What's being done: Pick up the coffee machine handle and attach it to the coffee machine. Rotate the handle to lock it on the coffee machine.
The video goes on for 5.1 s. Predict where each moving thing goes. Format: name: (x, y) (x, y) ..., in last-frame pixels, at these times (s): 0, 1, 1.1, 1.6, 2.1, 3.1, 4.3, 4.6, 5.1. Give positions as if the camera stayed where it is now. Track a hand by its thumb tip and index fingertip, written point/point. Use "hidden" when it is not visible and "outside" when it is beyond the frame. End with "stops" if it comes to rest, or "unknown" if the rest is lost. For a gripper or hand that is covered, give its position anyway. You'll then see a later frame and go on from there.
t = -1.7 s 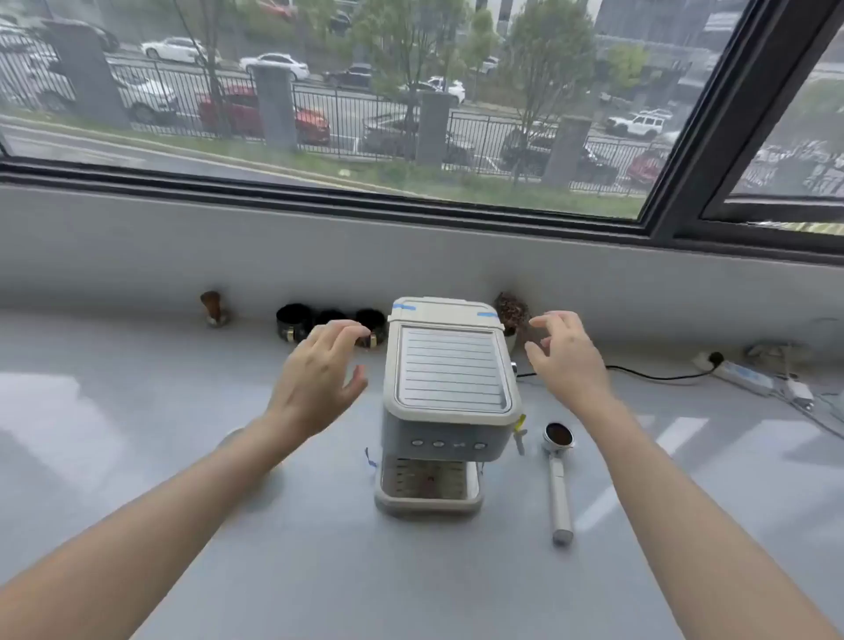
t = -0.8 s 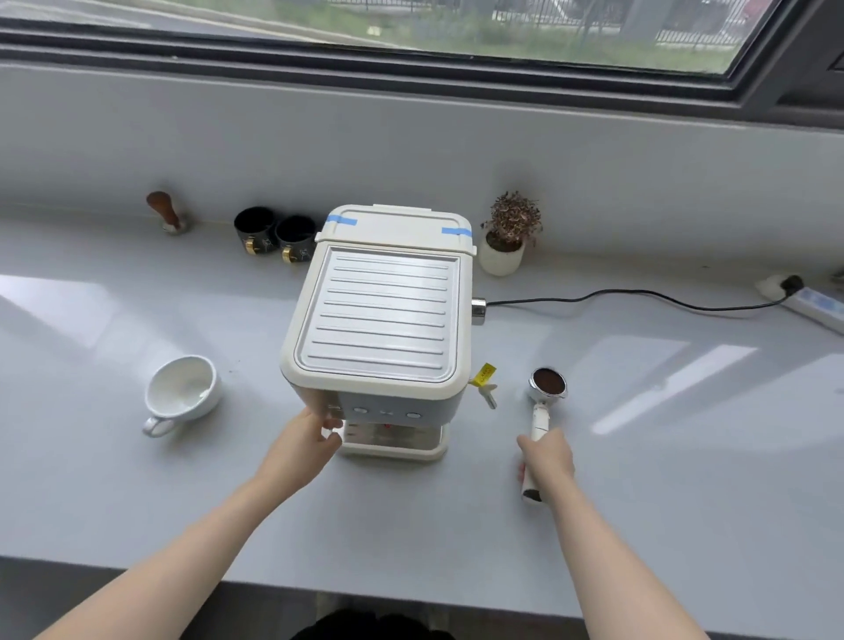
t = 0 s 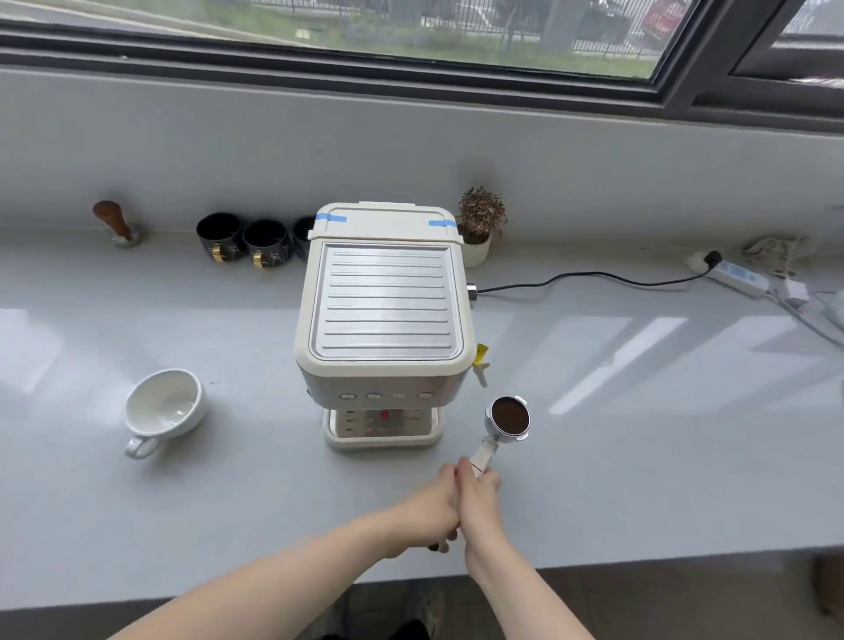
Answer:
portafilter with cream handle: (484, 457) (325, 429) (318, 425) (320, 421) (372, 432) (314, 415) (347, 430) (357, 433) (382, 433)
left hand: (473, 504)/(470, 485) (324, 450)/(334, 442) (320, 444)/(323, 444) (324, 436)/(336, 425) (376, 458)/(381, 454) (317, 431)/(327, 425) (350, 451)/(348, 452) (358, 452)/(355, 451) (396, 454)/(394, 467)
right hand: (459, 460)/(463, 472) (420, 252)/(436, 235) (418, 253)/(435, 234) (418, 252)/(435, 231) stops

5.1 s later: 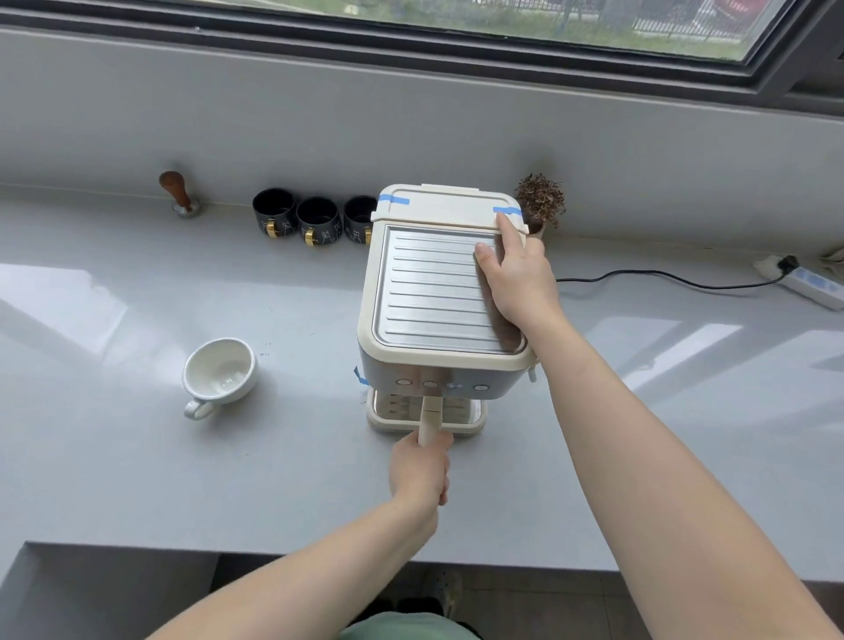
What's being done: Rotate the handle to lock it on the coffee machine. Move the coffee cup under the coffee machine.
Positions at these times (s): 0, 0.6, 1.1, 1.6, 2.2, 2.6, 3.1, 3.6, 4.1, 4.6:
portafilter with cream handle: (430, 418) (431, 419) (433, 435) stops
white coffee cup: (220, 372) (220, 372) (220, 372) (221, 373) (336, 390) (412, 402) (429, 401) (436, 414) stops
left hand: (443, 441)/(442, 453) (450, 441)/(443, 455) (367, 412)/(374, 429) (195, 403)/(206, 414) (298, 418)/(310, 429) (379, 407)/(385, 423) (398, 392)/(402, 410) (413, 388)/(392, 309) (409, 388)/(390, 319) (408, 388)/(390, 319)
right hand: (484, 241)/(502, 213) (485, 243)/(505, 212) (486, 240)/(504, 212) (485, 243)/(503, 215) (485, 240)/(504, 213) (485, 239)/(503, 214) (487, 240)/(507, 214) (483, 318)/(493, 287) (451, 381)/(491, 336) (453, 378)/(493, 335)

